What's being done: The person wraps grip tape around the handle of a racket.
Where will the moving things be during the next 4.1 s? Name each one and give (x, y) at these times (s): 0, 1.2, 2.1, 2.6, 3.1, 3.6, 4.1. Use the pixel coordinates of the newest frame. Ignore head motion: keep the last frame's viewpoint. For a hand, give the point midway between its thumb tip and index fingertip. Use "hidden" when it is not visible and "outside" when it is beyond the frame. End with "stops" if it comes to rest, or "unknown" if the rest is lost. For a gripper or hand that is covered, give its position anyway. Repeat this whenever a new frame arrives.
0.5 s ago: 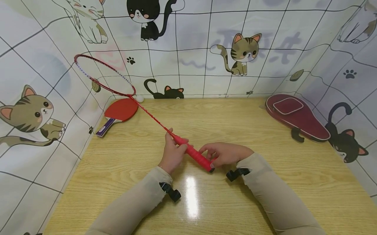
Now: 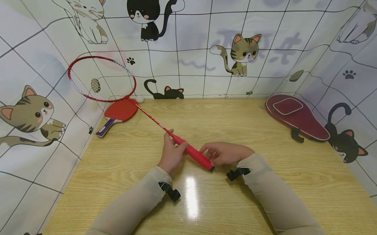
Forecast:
left hand: (182, 136) (183, 135) (184, 136) (184, 137) (185, 139) (186, 139) (191, 137)
right hand: (208, 161) (208, 161) (209, 161) (209, 160) (210, 159) (209, 156) (215, 155)

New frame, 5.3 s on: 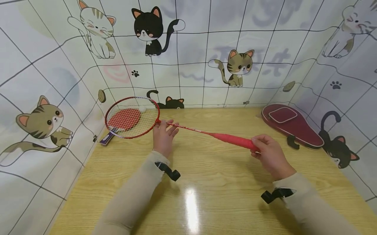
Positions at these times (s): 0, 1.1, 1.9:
red badminton racket: (179, 127) (197, 130) (199, 138)
left hand: (166, 120) (124, 130) (130, 142)
right hand: (253, 139) (271, 133) (269, 136)

